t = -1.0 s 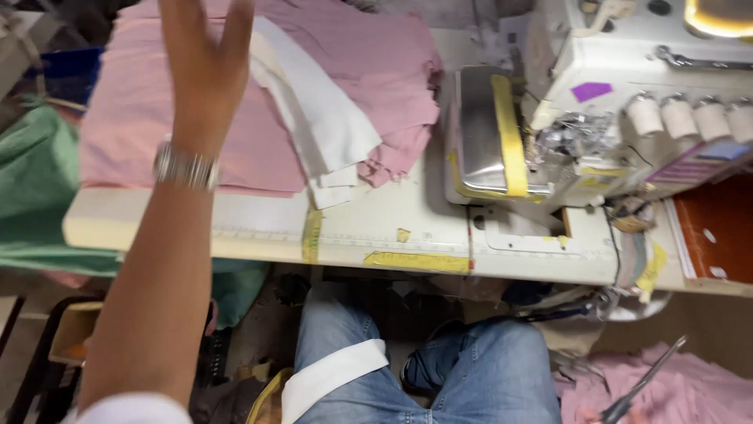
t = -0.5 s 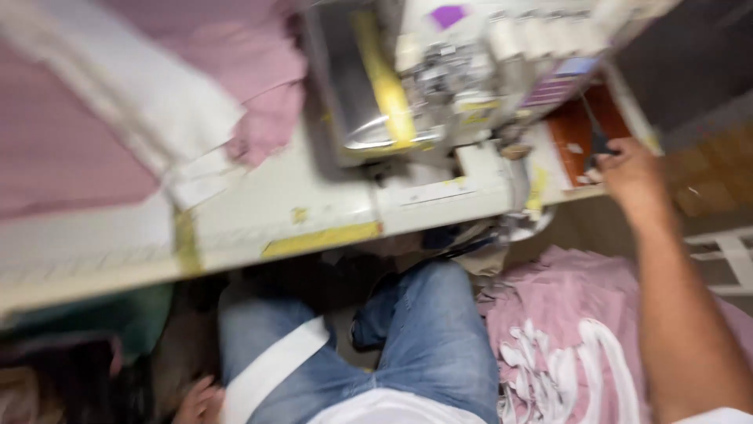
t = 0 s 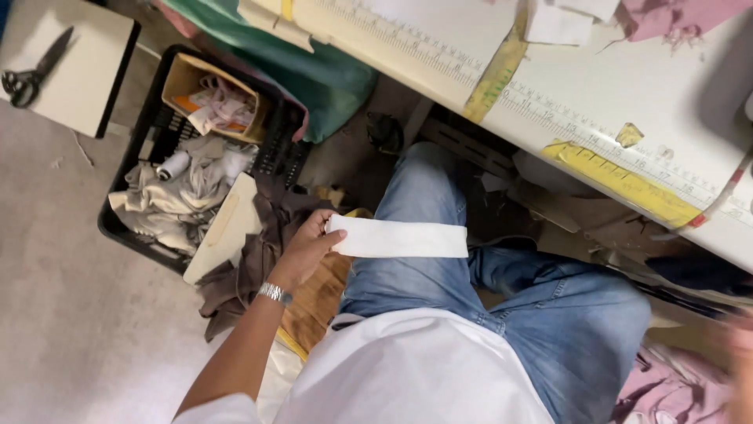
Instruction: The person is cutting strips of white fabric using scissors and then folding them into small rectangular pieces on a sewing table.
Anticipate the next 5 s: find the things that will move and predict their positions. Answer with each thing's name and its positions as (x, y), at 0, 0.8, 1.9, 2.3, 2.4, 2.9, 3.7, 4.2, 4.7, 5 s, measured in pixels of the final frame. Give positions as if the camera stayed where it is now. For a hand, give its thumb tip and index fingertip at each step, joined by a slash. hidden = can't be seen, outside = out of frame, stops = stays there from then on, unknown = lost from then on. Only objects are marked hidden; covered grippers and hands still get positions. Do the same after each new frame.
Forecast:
black-handled scissors: hidden hidden outside outside outside outside outside outside outside (672, 320)
long white fabric strip: (398, 239) (577, 277) outside (528, 21) (551, 48) (536, 84) (467, 72) (474, 71) stops
left hand: (347, 234)/(343, 219) (559, 284)/(625, 239) unknown
right hand: (669, 319)/(676, 301) (581, 287)/(577, 286) (565, 239)/(557, 233) (633, 265)/(618, 262) (741, 239)/(719, 224) outside outside outside outside (604, 376)/(552, 305)

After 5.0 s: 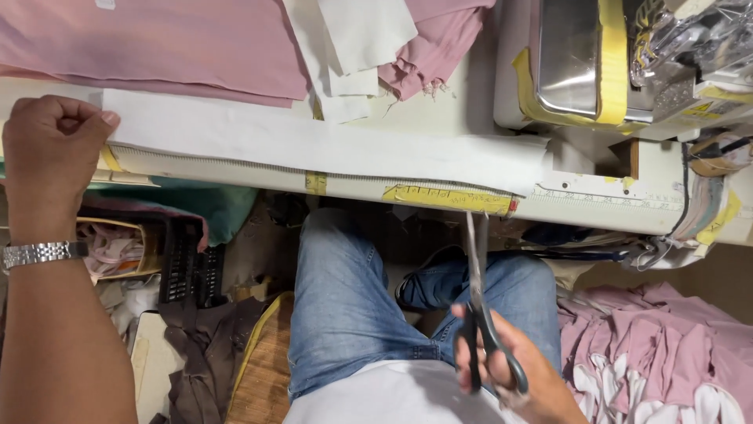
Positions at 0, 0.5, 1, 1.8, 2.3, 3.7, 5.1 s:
black-handled scissors: (478, 304) (444, 269) (413, 269) (405, 229) (409, 210) (413, 203) (552, 307)
long white fabric strip: (324, 144) (324, 144) (310, 140) (315, 139) (313, 137) (305, 146) outside
left hand: (115, 116)/(105, 122) (115, 118)/(107, 127) (354, 175)/(354, 160) (402, 167)/(407, 167) (410, 167)/(408, 169) (413, 158)/(411, 161) outside
right hand: (499, 358)/(457, 310) (460, 298)/(437, 270) (436, 295)/(412, 267) (412, 256)/(402, 230) (401, 244)/(401, 224) (421, 245)/(399, 217) (507, 324)/(514, 286)

